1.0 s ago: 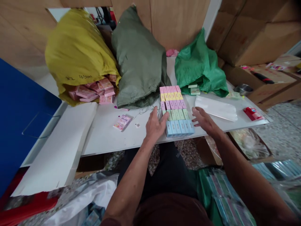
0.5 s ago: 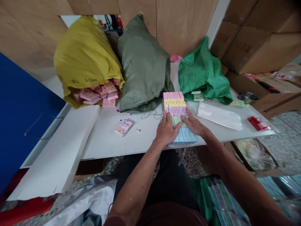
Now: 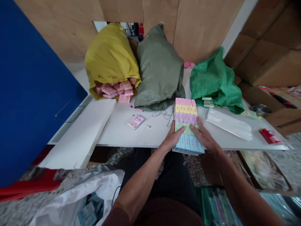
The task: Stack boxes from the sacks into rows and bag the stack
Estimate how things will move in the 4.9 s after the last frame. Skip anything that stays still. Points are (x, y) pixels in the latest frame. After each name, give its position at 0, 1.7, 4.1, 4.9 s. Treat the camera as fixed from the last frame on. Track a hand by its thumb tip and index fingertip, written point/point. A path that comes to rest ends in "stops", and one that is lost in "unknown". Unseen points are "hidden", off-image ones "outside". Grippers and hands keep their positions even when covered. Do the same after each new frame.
tray of pastel-colored small boxes: (187, 125) (151, 169) (150, 164) (150, 164)
left hand: (184, 129)/(176, 121) (142, 133)/(144, 130) (144, 126)/(123, 111) (164, 81)/(164, 88)
right hand: (190, 125)/(199, 118) (158, 127)/(159, 123) unknown

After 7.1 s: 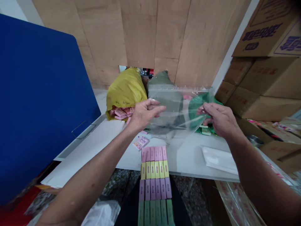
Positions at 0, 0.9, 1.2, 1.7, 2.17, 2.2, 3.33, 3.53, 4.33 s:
clear plastic bag: (178, 113) (171, 113) (172, 109) (169, 112) (176, 86) (177, 83) (152, 134) (151, 135) (152, 142)
left hand: (164, 106)/(161, 105) (161, 105)/(160, 104) (157, 102)/(157, 102) (155, 104)/(156, 105) (154, 66)/(151, 69) (154, 67)/(150, 70) (148, 154)/(147, 152) (149, 156)/(148, 155) (141, 156)/(143, 151)
right hand: (204, 105)/(199, 110) (194, 101)/(192, 105) (193, 99)/(192, 102) (187, 106)/(189, 105) (205, 66)/(207, 71) (206, 68)/(208, 73) (167, 147)/(168, 151) (167, 148)/(168, 152) (173, 157)/(171, 156)

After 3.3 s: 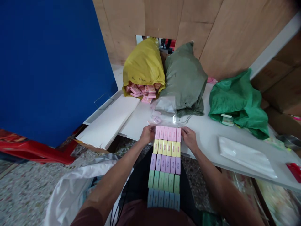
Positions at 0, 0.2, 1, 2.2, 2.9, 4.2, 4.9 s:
clear plastic bag: (166, 114) (165, 115) (166, 121) (171, 131) (173, 134) (171, 145) (170, 151)
left hand: (160, 132)/(159, 130) (160, 134)/(160, 133) (153, 132)/(156, 128) (158, 144)/(161, 140) (158, 140)/(160, 137) (156, 160)/(156, 151) (155, 157)/(157, 154)
right hand: (180, 129)/(180, 133) (180, 130)/(180, 134) (186, 139)/(184, 137) (187, 164)/(188, 157) (186, 150)/(183, 145) (184, 166)/(182, 159) (184, 166)/(181, 159)

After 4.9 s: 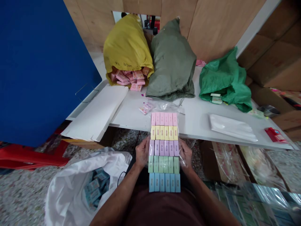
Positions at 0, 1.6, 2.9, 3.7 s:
tray of pastel-colored small boxes: (164, 150) (189, 110) (185, 95) (185, 98)
clear plastic bag: (164, 133) (191, 108) (191, 79) (188, 85)
left hand: (149, 141)/(152, 138) (162, 95)/(169, 96) (173, 16)/(177, 27) (185, 18)/(196, 18)
right hand: (179, 145)/(175, 139) (218, 100)/(206, 99) (292, 2)/outside (188, 19)/(184, 18)

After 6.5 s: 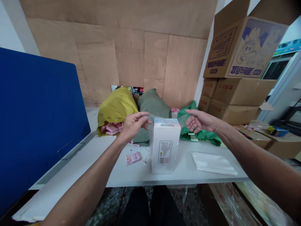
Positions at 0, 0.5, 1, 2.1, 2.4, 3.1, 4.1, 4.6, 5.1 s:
tray of pastel-colored small boxes: (165, 146) (165, 146) (165, 144) (166, 139) (166, 138) (168, 139) (171, 160) (167, 169) (165, 170)
clear plastic bag: (166, 143) (166, 142) (166, 142) (166, 137) (166, 136) (167, 137) (170, 158) (166, 171) (165, 171)
left hand: (150, 117)/(150, 115) (141, 120)/(146, 126) (151, 134)/(145, 126) (151, 133)/(150, 132) (152, 128)/(151, 130) (155, 127)/(154, 130) (152, 134)/(157, 144) (167, 150)/(164, 143) (166, 148)/(163, 142)
right hand: (186, 112)/(187, 123) (190, 129)/(189, 131) (191, 135)/(190, 137) (188, 132)/(188, 135) (185, 127)/(184, 130) (177, 127)/(176, 125) unknown

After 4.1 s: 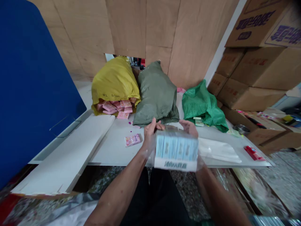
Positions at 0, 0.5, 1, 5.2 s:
tray of pastel-colored small boxes: (175, 149) (168, 154) (166, 153) hidden
clear plastic bag: (175, 149) (167, 156) (165, 155) hidden
left hand: (154, 120)/(159, 131) (169, 136)/(167, 127) (168, 133)/(165, 126) (192, 152)/(186, 149)

